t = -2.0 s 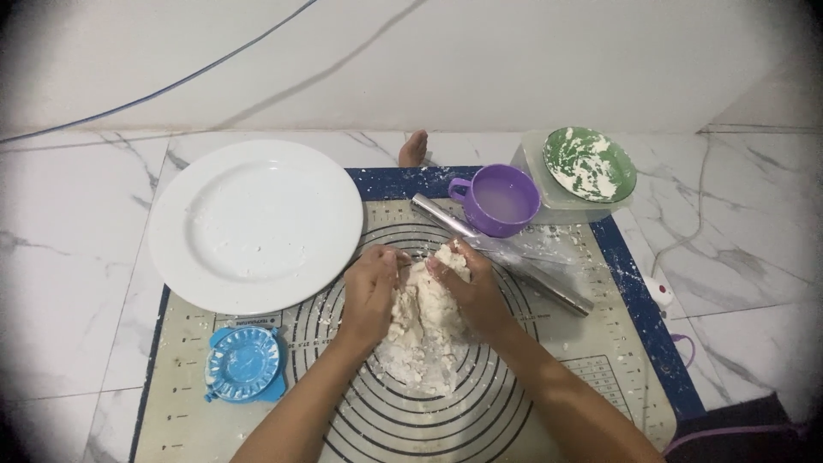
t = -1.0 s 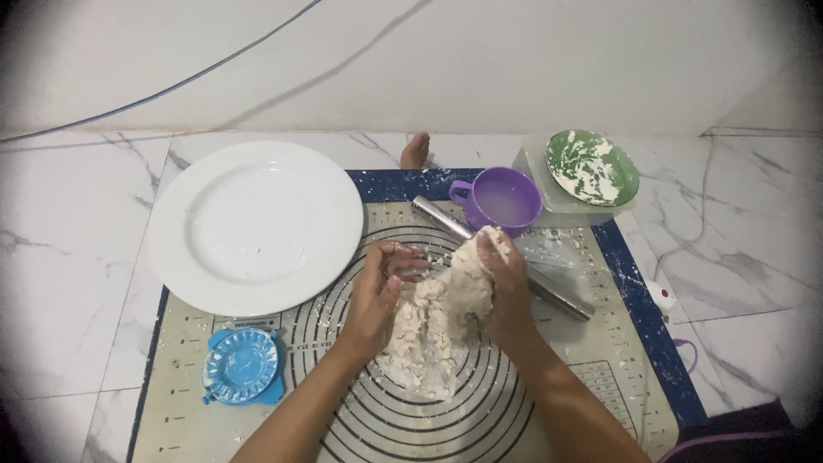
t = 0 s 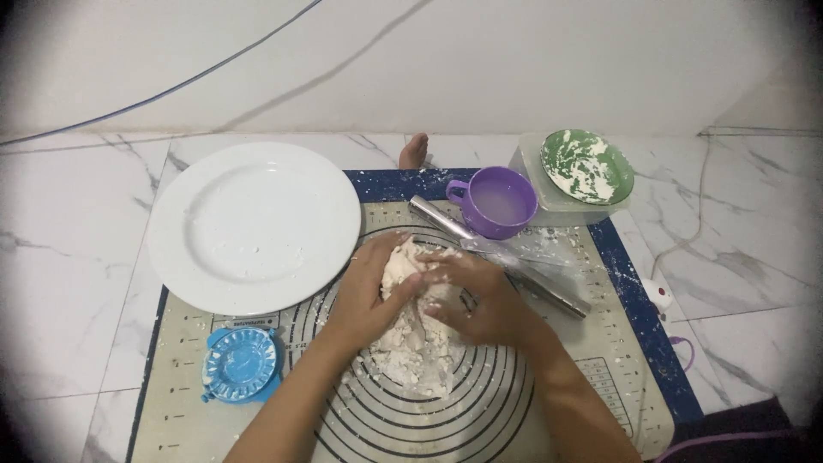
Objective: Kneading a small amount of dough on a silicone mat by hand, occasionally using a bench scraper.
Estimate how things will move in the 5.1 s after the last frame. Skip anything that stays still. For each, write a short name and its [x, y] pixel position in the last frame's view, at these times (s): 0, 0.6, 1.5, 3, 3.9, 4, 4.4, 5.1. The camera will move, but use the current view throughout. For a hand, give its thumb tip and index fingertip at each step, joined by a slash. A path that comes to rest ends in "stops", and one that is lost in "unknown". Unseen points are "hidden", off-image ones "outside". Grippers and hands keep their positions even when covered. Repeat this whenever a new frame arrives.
left hand: [420, 282]/[410, 237] [406, 382]/[396, 240] [424, 339]/[397, 250] [406, 308]/[394, 259] [403, 318]/[400, 259] [404, 318]/[400, 259] [402, 318]/[400, 258] [427, 322]/[423, 256]
right hand: [427, 314]/[417, 277] [455, 354]/[445, 253] [437, 320]/[440, 282] [451, 307]/[446, 276] [457, 305]/[455, 298] [455, 304]/[454, 298] [463, 286]/[458, 284] [506, 290]/[433, 263]

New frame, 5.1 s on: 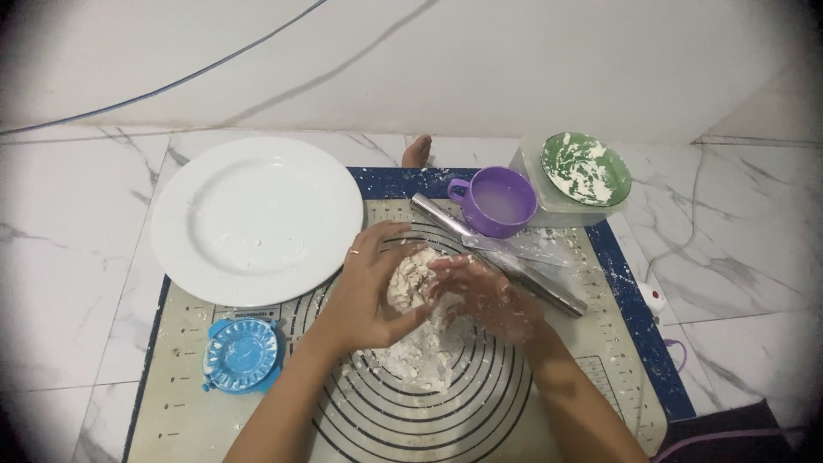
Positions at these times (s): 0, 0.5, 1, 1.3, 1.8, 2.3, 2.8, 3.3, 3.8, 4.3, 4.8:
left hand: [430, 315]/[426, 250] [444, 306]/[431, 285] [437, 294]/[427, 285] [441, 294]/[432, 280] [441, 288]/[437, 280] [434, 279]/[429, 270] [476, 327]/[463, 310] [464, 308]/[460, 296] [475, 321]/[453, 314] [462, 325]/[464, 316] [447, 289]/[440, 287]
right hand: [507, 285]/[435, 258] [538, 277]/[450, 257] [551, 261]/[468, 246] [548, 259]/[466, 251] [526, 259]/[433, 278] [537, 254]/[453, 243] [550, 255]/[468, 233] [575, 256]/[499, 218] [576, 262]/[500, 266] [565, 288]/[478, 298] [570, 258]/[499, 256]

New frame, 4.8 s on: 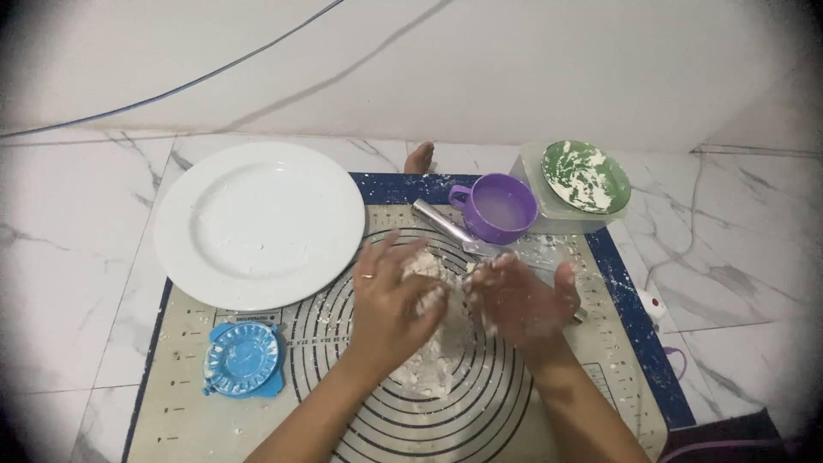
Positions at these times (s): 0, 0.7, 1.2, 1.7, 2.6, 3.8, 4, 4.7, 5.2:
left hand: [447, 294]/[440, 291] [423, 291]/[415, 257] [425, 289]/[422, 259] [422, 289]/[424, 258] [434, 305]/[423, 257] [435, 309]/[399, 248] [434, 304]/[405, 247] [418, 297]/[429, 262] [414, 308]/[427, 261]
right hand: [569, 263]/[498, 261] [445, 284]/[443, 269] [449, 326]/[447, 270] [450, 323]/[446, 278] [439, 297]/[447, 275] [466, 281]/[447, 264] [459, 272]/[457, 267] [464, 272]/[443, 256] [460, 269]/[432, 243]

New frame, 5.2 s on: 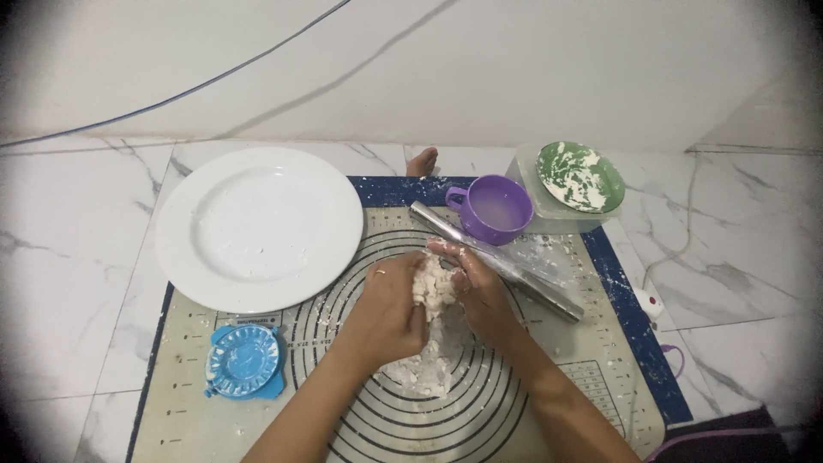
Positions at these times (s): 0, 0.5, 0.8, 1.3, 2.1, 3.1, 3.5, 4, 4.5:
lump of white dough: [432, 287] [415, 296] stops
left hand: [414, 308]/[426, 260] [422, 284]/[401, 241] [445, 299]/[397, 239] [428, 278]/[400, 238] [415, 268]/[393, 235] [389, 254]/[391, 254] [402, 263]/[396, 254] [410, 272]/[392, 246] [406, 281]/[387, 246]
right hand: [458, 268]/[431, 242] [423, 246]/[396, 242] [425, 246]/[411, 274] [420, 242]/[408, 271] [424, 237]/[413, 268] [439, 270]/[447, 288] [444, 302]/[447, 291] [421, 361]/[406, 253] [425, 345]/[402, 261]

